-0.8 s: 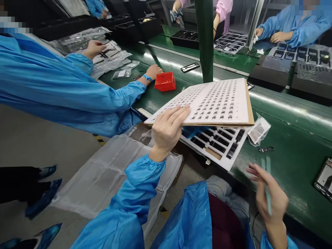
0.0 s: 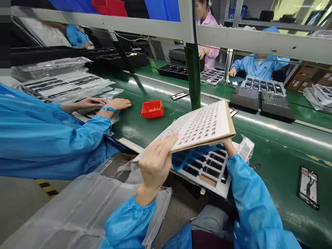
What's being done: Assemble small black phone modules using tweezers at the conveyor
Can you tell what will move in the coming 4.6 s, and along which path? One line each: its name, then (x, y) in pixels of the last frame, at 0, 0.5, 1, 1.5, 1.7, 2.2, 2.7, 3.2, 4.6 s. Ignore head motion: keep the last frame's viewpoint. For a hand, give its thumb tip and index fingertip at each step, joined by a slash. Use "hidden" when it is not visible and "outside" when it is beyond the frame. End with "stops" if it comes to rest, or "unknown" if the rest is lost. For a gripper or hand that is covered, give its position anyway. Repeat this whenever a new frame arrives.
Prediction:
white foam tray of small components with cardboard backing: (193, 129) (187, 140) (186, 148) (185, 145) stops
light blue tweezers: (272, 180) (276, 166) (273, 192) (277, 205) (279, 210) (294, 215) (285, 212) (284, 216) (287, 208)
blue film sheet with small stickers: (225, 156) (251, 152) (247, 184) (246, 193) (248, 197) (259, 195) (253, 201) (254, 201) (252, 207)
left hand: (169, 147)/(180, 134) (173, 160)/(187, 149) (191, 186)/(197, 167) (245, 197)/(249, 192) (249, 201)/(253, 196) (250, 199)/(253, 198) (254, 200)/(256, 199) (253, 201)/(254, 201) (248, 202)/(253, 198)

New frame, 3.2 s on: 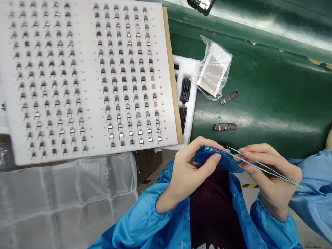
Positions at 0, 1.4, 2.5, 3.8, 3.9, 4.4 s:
light blue tweezers: (264, 167) (266, 146) (257, 141) stops
left hand: (220, 152)/(223, 153) (216, 151)/(222, 146) (226, 128)/(227, 128) stops
right hand: (239, 167)/(244, 157) (248, 142)/(251, 141) (242, 136)/(243, 133) stops

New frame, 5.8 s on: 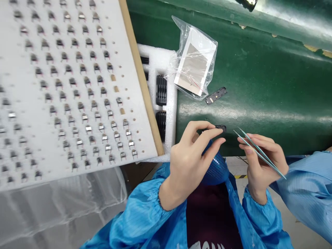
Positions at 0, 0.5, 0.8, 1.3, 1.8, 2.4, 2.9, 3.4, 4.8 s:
light blue tweezers: (260, 153) (244, 168) (245, 172) (255, 187) (282, 177) (228, 120) (245, 101) (248, 80) (244, 160)
blue film sheet with small stickers: (216, 166) (210, 170) (213, 168) (213, 173) (213, 175) (213, 164) (213, 160) (214, 162) (211, 156)
small black phone module: (217, 129) (214, 132) (214, 132) (214, 132) (214, 132) (214, 129) (220, 110) (216, 95) (216, 95)
left hand: (218, 135)/(220, 132) (215, 160)/(213, 146) (212, 161)/(212, 158) (209, 162)/(210, 167) (206, 161)/(207, 164) (208, 151)/(210, 137) (209, 149)/(211, 126) (209, 149)/(214, 140) (208, 150)/(212, 151)
right hand: (241, 146)/(249, 142) (225, 155)/(234, 152) (227, 160)/(238, 160) (229, 177)/(237, 176) (258, 159)/(254, 150) (214, 128)/(217, 129) (222, 108)/(225, 113) (231, 86)/(225, 86) (225, 160)/(227, 152)

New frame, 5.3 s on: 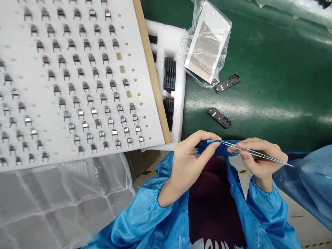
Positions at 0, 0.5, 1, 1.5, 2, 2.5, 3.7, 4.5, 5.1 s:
light blue tweezers: (256, 154) (256, 154) (266, 146) (258, 136) (256, 137) (257, 141) (259, 77) (284, 126) (251, 132)
small black phone module: (219, 118) (219, 118) (219, 118) (219, 118) (219, 118) (219, 118) (232, 87) (233, 83) (233, 83)
left hand: (216, 142)/(220, 144) (216, 142)/(220, 144) (217, 141)/(221, 143) (220, 136)/(224, 135) (220, 136)/(224, 134) (220, 136)/(224, 134) (220, 135)/(224, 133) (219, 139)/(223, 140) (219, 139)/(222, 137)
right hand: (234, 153)/(239, 144) (235, 152)/(239, 144) (246, 142)/(248, 137) (241, 131)/(242, 128) (240, 131)/(241, 127) (241, 136)/(243, 130) (240, 86)/(237, 89) (291, 118)/(248, 126) (246, 134)/(241, 132)

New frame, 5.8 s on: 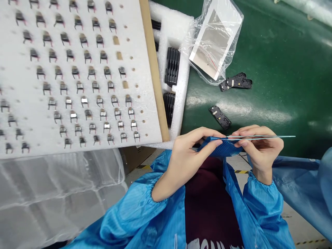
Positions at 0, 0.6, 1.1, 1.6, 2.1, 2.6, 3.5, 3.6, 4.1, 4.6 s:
light blue tweezers: (258, 138) (258, 138) (259, 138) (262, 130) (261, 132) (261, 133) (261, 139) (260, 139) (259, 140) (258, 141)
right hand: (234, 141)/(239, 137) (234, 141)/(238, 138) (238, 140)/(242, 137) (240, 128)/(243, 125) (239, 130)/(242, 126) (239, 130)/(241, 127) (239, 133)/(241, 129) (238, 133)/(240, 129) stops

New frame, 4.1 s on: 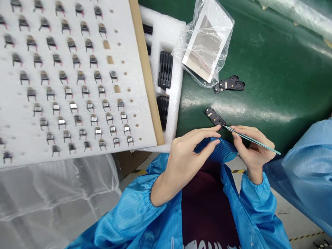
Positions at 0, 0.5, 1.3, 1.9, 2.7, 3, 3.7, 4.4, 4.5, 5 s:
light blue tweezers: (253, 140) (251, 141) (233, 113) (229, 111) (255, 66) (283, 101) (244, 128) (251, 136) stops
small black phone module: (216, 118) (216, 118) (217, 117) (216, 111) (236, 81) (234, 83) stops
left hand: (217, 140)/(222, 139) (217, 141)/(223, 139) (215, 148)/(219, 145) (215, 145)/(221, 143) (215, 143)/(222, 143) stops
right hand: (232, 134)/(234, 131) (231, 134)/(233, 131) (220, 119)/(222, 119) (218, 117)/(222, 119) (242, 79)/(239, 78) (271, 106)/(247, 107) (236, 133)/(231, 128) (235, 139)/(235, 135) stops

